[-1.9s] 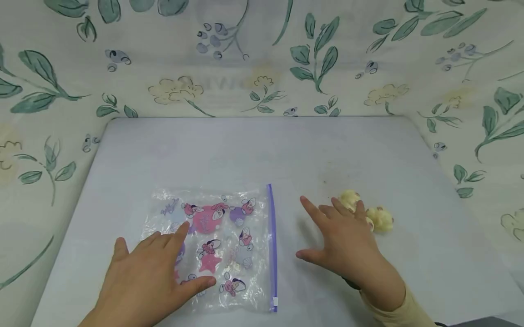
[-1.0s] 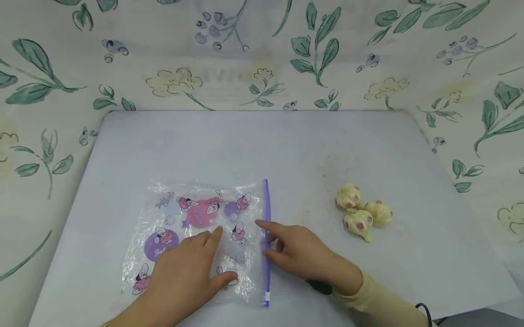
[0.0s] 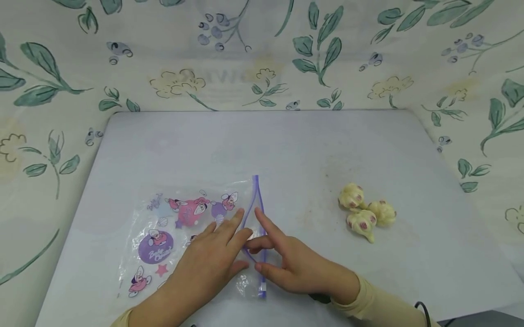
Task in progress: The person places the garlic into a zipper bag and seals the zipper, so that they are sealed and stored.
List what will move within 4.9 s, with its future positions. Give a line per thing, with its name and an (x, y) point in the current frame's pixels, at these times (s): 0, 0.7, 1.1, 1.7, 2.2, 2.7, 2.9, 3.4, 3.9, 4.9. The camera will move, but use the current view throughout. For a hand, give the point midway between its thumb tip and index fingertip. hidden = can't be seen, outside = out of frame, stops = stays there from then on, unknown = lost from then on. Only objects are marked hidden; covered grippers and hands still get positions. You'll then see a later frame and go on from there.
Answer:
pale garlic bulb: (383, 213) (383, 213) (383, 213) (383, 213) (383, 213) (383, 213) (383, 213) (383, 213) (387, 212) (378, 203)
left hand: (237, 248) (231, 242) (230, 242) (220, 235) (214, 238) (207, 238) stops
right hand: (244, 237) (287, 216) (330, 207) (344, 207) (348, 207) (356, 206) (359, 206) (367, 212) (370, 214) (367, 206)

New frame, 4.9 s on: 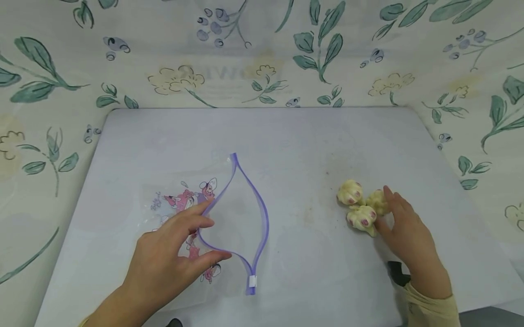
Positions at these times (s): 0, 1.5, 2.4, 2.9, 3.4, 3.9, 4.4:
pale garlic bulb: (379, 202) (328, 191) (299, 183) (297, 191) (291, 198) (286, 199) (275, 206)
right hand: (367, 204) (317, 192) (289, 183) (279, 188) (273, 195) (268, 198) (261, 203)

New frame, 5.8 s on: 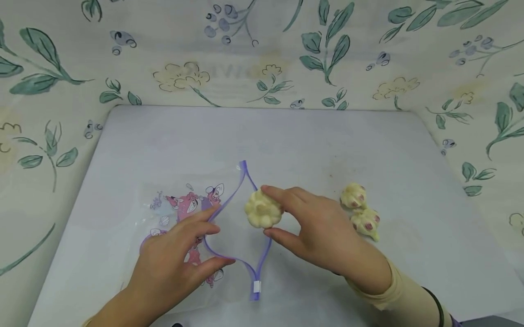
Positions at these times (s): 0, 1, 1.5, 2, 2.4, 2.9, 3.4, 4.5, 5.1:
clear cartoon-printed bag with purple zipper: (199, 236) (200, 237) (200, 236) (200, 237) (201, 237) (186, 242) (184, 242) (195, 238) (199, 237)
pale garlic bulb: (264, 209) (262, 210) (262, 211) (259, 213) (259, 214) (221, 227) stops
left hand: (212, 245) (212, 245) (212, 246) (212, 247) (213, 246) (216, 246) (242, 256) (230, 239) (216, 240)
right hand: (251, 210) (249, 211) (248, 212) (245, 215) (245, 216) (243, 219) (247, 215) (252, 209) (254, 209)

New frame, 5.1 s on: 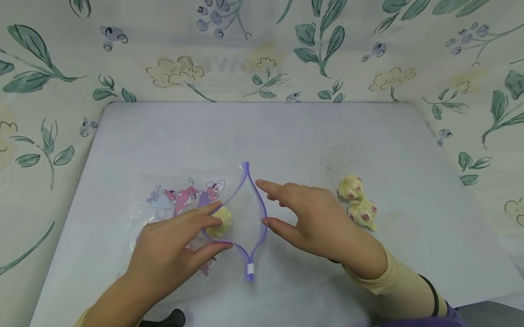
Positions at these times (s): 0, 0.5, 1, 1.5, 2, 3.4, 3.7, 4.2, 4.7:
pale garlic bulb: (362, 213) (362, 213) (362, 213) (362, 213) (362, 213) (361, 202) stops
right hand: (249, 203) (280, 191) (323, 199) (318, 190) (329, 188) (333, 193) stops

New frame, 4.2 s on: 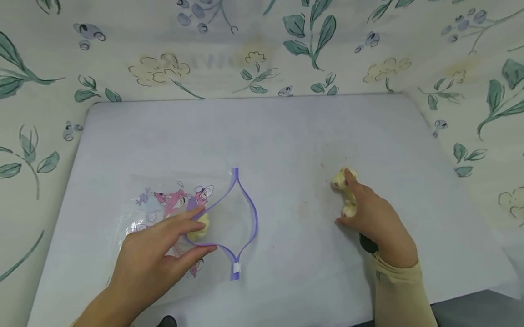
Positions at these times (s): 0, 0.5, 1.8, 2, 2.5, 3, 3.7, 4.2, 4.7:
pale garlic bulb: (351, 207) (351, 207) (321, 228) (312, 225) (301, 217) (294, 209) (289, 210) (285, 210) (282, 211)
right hand: (328, 195) (327, 194) (292, 229) (285, 227) (276, 220) (273, 213) (269, 213) (264, 213) (262, 214)

